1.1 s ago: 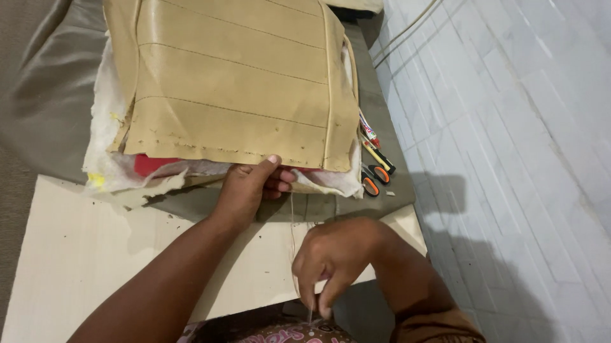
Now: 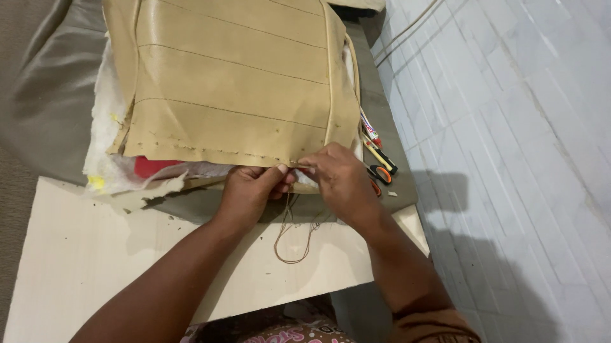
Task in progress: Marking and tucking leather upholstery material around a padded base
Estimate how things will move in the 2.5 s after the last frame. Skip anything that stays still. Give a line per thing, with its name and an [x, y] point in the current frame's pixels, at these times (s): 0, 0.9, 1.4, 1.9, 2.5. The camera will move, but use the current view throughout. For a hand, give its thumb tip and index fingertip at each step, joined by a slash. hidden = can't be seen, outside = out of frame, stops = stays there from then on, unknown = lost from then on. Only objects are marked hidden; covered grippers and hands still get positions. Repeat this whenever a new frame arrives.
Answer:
needle with brown thread: [291, 214] [287, 223] [268, 230] [279, 172] [273, 217]
left hand: [287, 168]/[290, 176] [273, 167]/[280, 181] [274, 162]/[287, 175] [262, 162]/[271, 173] [274, 181]/[273, 191]
right hand: [310, 167]/[301, 164] [268, 161]/[275, 153] [254, 284]/[253, 285] [278, 160]/[289, 158] [288, 198]/[282, 199]

